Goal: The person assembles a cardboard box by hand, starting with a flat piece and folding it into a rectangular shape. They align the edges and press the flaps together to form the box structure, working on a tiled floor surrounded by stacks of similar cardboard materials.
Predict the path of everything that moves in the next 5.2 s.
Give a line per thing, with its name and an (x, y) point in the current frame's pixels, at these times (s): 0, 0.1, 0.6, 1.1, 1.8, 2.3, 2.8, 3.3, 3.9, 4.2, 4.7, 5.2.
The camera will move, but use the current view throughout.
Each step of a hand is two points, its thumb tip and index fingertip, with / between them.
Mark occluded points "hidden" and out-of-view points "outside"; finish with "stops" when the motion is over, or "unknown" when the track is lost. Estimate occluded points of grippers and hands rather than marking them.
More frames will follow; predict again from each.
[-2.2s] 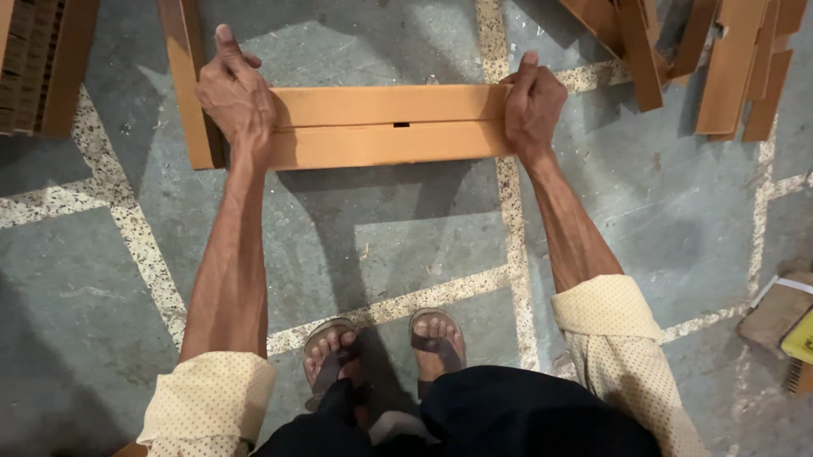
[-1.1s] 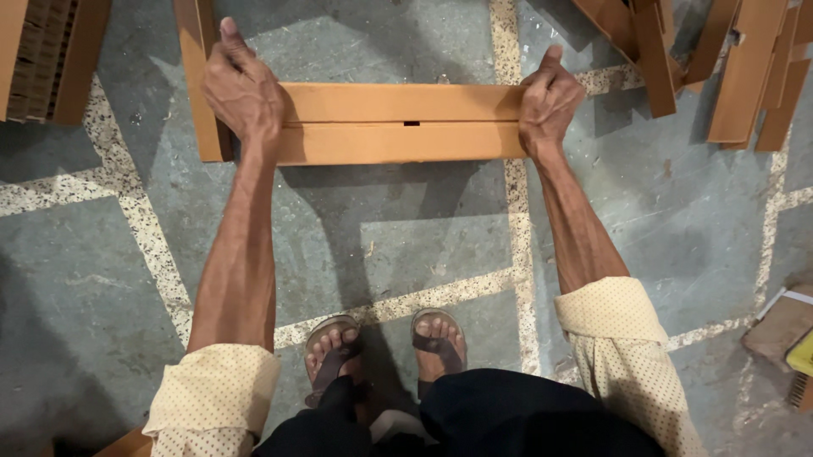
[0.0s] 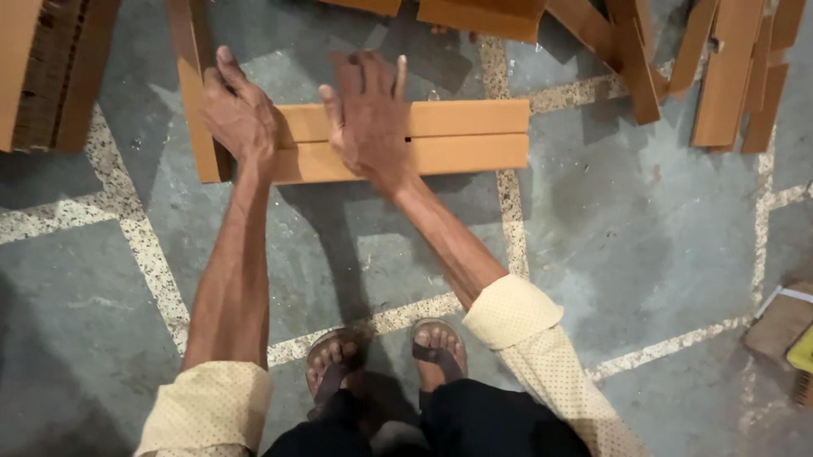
brown cardboard box assembly: (396, 140) (396, 141) (392, 136) (392, 139) (386, 128) stops
left hand: (223, 49)/(242, 86) (221, 50)/(241, 89) (217, 47)/(239, 85) (227, 48)/(243, 87) (196, 45)/(243, 74) (243, 82)/(223, 61) (337, 93)/(323, 72) (367, 176)/(330, 86) (362, 177)/(324, 91) (360, 177)/(319, 89) stops
right hand: (332, 92)/(346, 57) (363, 81)/(376, 51) (419, 68)/(442, 34) (467, 83)/(495, 43) (346, 83)/(362, 38) (339, 79)/(352, 43) (343, 81)/(355, 49) (339, 146)/(359, 75) (414, 175)/(435, 88) (410, 173)/(434, 88) (410, 175)/(432, 91) (406, 169)/(433, 85)

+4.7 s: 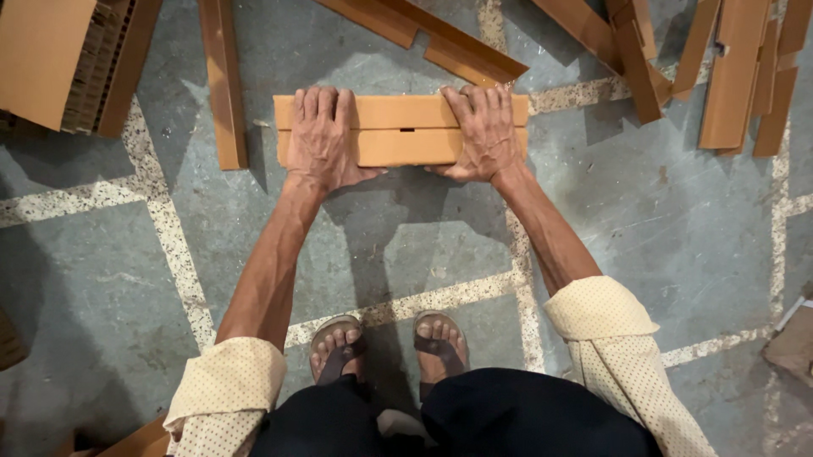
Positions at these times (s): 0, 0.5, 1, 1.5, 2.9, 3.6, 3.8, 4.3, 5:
left hand: (379, 174)/(344, 95) (378, 169)/(342, 90) (379, 168)/(345, 86) (387, 167)/(353, 84) stops
right hand: (427, 172)/(449, 90) (424, 166)/(450, 85) (416, 160)/(447, 81) (414, 159)/(446, 81) (456, 161)/(452, 85) (484, 163)/(474, 85) (492, 162)/(488, 81) (513, 165)/(494, 82) (513, 163)/(491, 84)

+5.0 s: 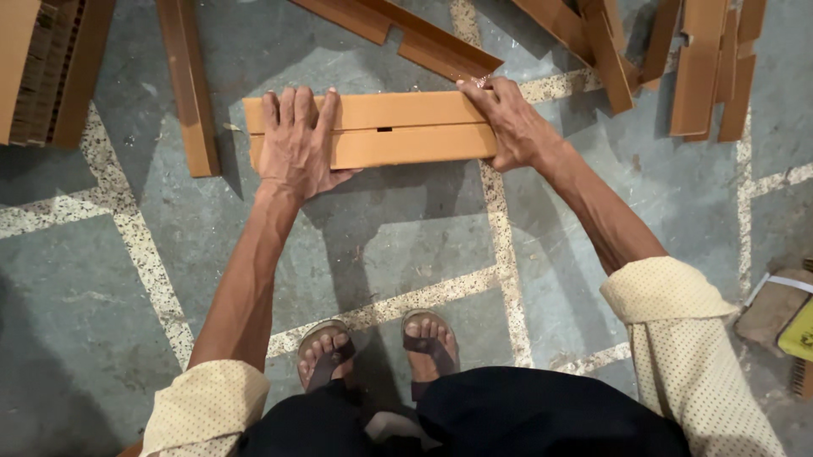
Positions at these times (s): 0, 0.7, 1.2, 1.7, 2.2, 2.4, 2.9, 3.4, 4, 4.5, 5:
left hand: (354, 173)/(329, 90) (353, 172)/(329, 88) (354, 171)/(327, 91) (353, 171)/(328, 90) (353, 174)/(328, 93) (351, 174)/(328, 92) (352, 175)/(329, 94) (360, 174)/(329, 92) (318, 177)/(280, 92) (308, 181)/(274, 100) (304, 181)/(272, 101)
right hand: (490, 162)/(462, 85) (484, 162)/(463, 79) (482, 161)/(465, 75) (446, 169)/(461, 79) (410, 160)/(439, 82) (407, 165)/(437, 82) (386, 165)/(411, 87) (360, 174)/(380, 91) (354, 177)/(377, 90) (352, 176)/(373, 91) (348, 177)/(370, 91)

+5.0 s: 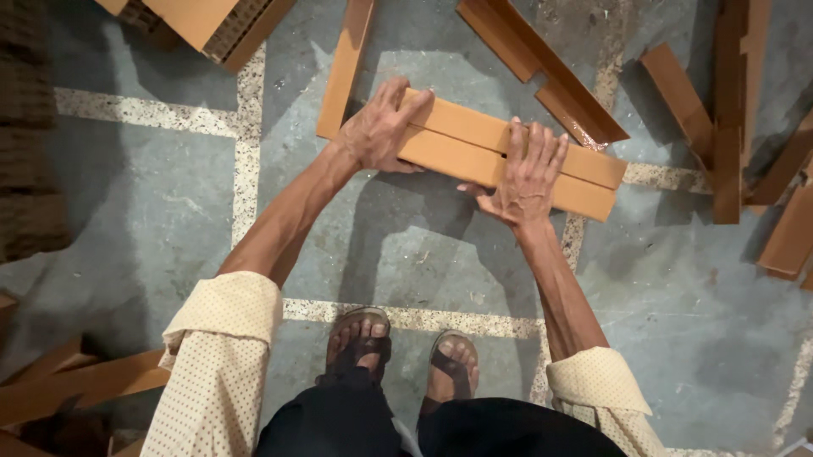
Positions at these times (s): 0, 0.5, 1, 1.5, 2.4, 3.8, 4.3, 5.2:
brown cardboard box assembly: (497, 152) (500, 152) (503, 153) (501, 152) (502, 166) (485, 229) stops
left hand: (413, 172)/(428, 92) (412, 171)/(427, 91) (415, 169)/(427, 90) (417, 171)/(426, 89) (419, 186)/(429, 102) (455, 175)/(443, 141) (479, 176)/(467, 143) (470, 191)/(466, 158)
right hand: (456, 186)/(520, 121) (458, 183)/(521, 120) (430, 173)/(476, 100) (423, 172)/(461, 94) (514, 221)/(581, 146) (528, 196)/(552, 182) (515, 198)/(534, 184) (512, 204)/(543, 176)

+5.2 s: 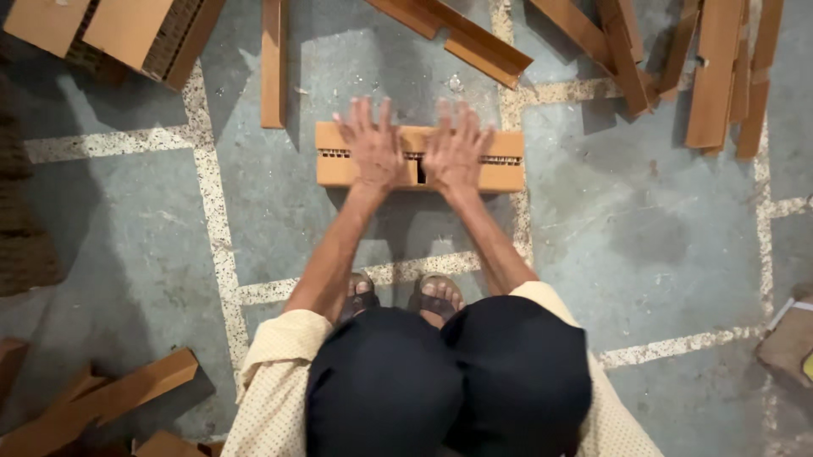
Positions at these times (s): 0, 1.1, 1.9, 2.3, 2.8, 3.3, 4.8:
brown cardboard box assembly: (419, 157) (423, 167) (431, 175) (428, 176) (419, 161) (414, 158) (411, 162)
left hand: (399, 127)/(384, 97) (370, 114)/(344, 89) (317, 173)/(317, 166) (343, 152)/(293, 127) (413, 96)/(402, 62) (413, 105)/(404, 74) (432, 163)/(429, 104)
right hand: (438, 127)/(457, 95) (493, 136)/(526, 109) (568, 168)/(533, 176) (547, 140)/(543, 171) (427, 103)/(435, 111) (422, 107)/(427, 112) (528, 121)/(510, 123)

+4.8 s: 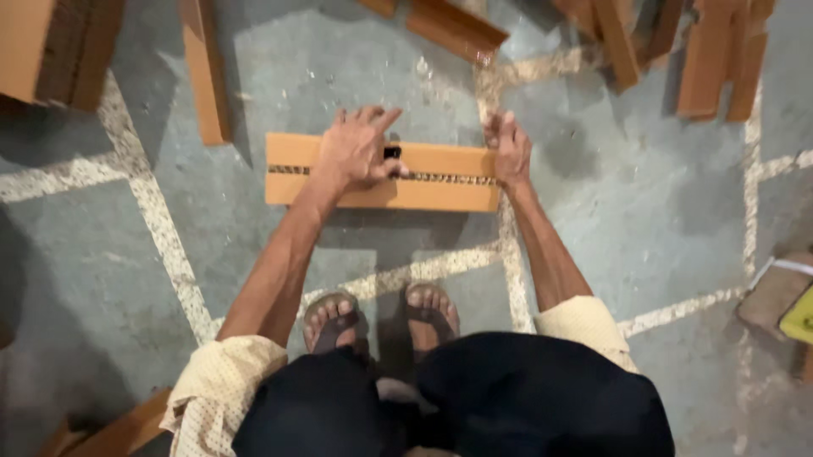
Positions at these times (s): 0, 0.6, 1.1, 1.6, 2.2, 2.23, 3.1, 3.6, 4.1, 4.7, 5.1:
left hand: (407, 177)/(398, 111) (403, 172)/(396, 114) (388, 145)/(368, 96) (324, 102)/(309, 101) (324, 103)/(312, 110) (325, 103)/(314, 109) (328, 105)/(317, 110) (286, 113)/(252, 111) (277, 203)/(232, 170) (339, 144)/(318, 112) (318, 124)/(290, 94)
right hand: (508, 119)/(488, 119) (440, 126)/(444, 114) (401, 122)/(410, 132) (362, 159)/(366, 132) (354, 168)/(349, 136) (351, 167)/(347, 135) (331, 167)/(343, 144) (398, 130)/(421, 106) (465, 174)/(495, 155) (354, 153)/(366, 119) (438, 109)/(462, 82)

